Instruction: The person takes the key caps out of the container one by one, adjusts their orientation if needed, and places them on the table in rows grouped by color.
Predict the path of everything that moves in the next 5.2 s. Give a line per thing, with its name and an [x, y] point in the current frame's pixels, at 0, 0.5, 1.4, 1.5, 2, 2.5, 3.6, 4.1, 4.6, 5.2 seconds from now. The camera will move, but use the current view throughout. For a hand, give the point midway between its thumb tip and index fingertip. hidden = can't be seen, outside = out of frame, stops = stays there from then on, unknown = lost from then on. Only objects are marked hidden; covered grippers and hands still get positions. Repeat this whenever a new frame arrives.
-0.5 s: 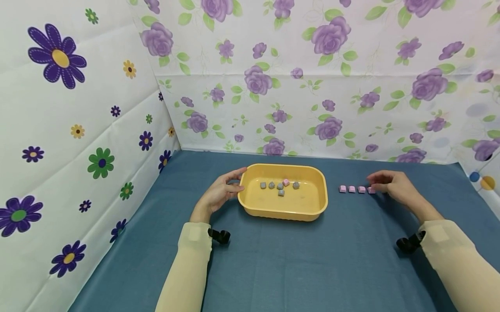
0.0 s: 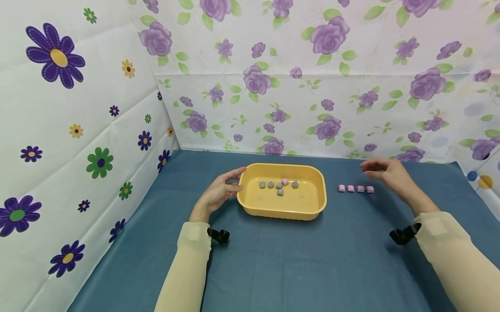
right hand: [356, 168] [343, 162] [322, 160] [319, 161] [310, 161] [304, 163] [292, 168] [284, 172] [280, 176] [279, 178]

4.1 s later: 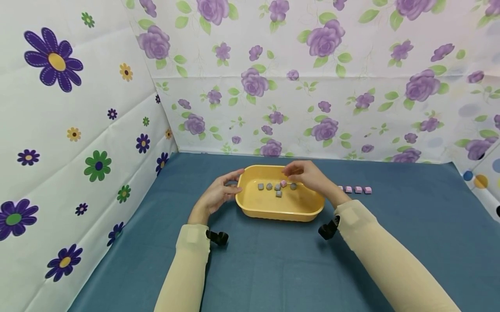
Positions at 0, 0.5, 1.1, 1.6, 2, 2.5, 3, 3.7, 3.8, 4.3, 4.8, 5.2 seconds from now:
pink key cap: [283, 184] [283, 184] [283, 185] [284, 185] [284, 185] [284, 186] [283, 188] [283, 191] [283, 191] [283, 187] [289, 180] [299, 174]
right hand: [282, 173] [278, 178] [277, 180] [278, 179] [277, 179] [276, 181] [276, 184] [276, 189] [276, 190] [275, 185] [282, 178] [291, 171]

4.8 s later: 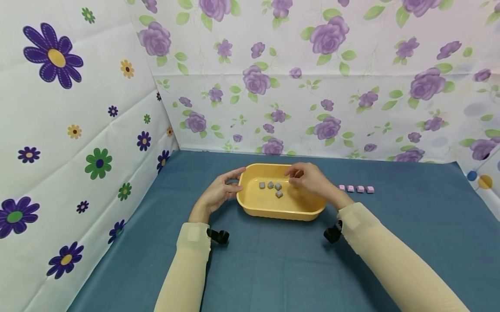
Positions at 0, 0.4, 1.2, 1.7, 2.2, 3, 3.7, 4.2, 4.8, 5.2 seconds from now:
pink key cap: [291, 179] [301, 173] [322, 165] [335, 166] [350, 169] [368, 174] [378, 181] [379, 187] stops
right hand: [284, 177] [293, 170] [313, 163] [326, 163] [340, 166] [357, 170] [367, 177] [368, 182] stops

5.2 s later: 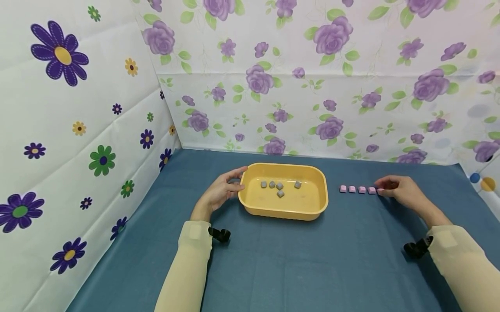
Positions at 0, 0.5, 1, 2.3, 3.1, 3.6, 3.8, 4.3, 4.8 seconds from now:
right hand: [368, 186] [369, 185] [370, 183] [353, 163] [337, 164] [332, 164] [329, 164] [322, 164] [311, 167]

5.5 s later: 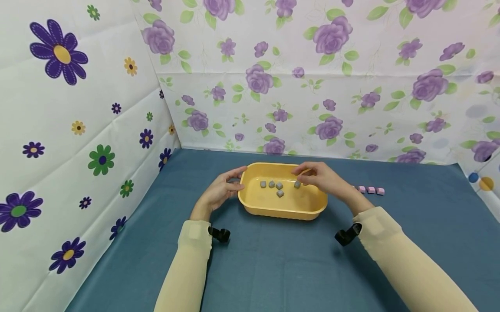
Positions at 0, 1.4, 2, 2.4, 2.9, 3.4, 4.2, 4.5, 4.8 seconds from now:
gray key cap: [280, 193] [280, 193] [280, 193] [280, 194] [279, 194] [278, 194] [279, 192] [280, 190] [284, 183]
right hand: [291, 175] [280, 184] [276, 188] [275, 192] [273, 194] [272, 194] [272, 191] [274, 188] [279, 182]

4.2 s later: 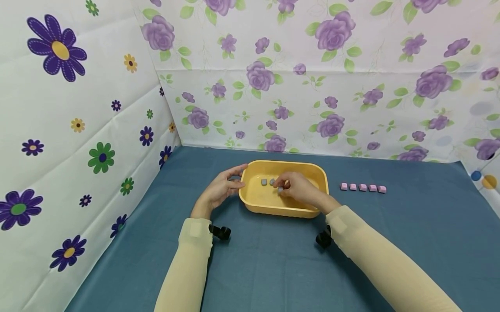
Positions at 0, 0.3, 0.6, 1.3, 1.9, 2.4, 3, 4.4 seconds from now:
gray key cap: [280, 190] [281, 188] [285, 181] [304, 172] [318, 171] [329, 171] [335, 175] [346, 191]
right hand: [273, 189] [275, 187] [280, 180] [297, 171] [311, 169] [321, 169] [328, 172] [338, 189]

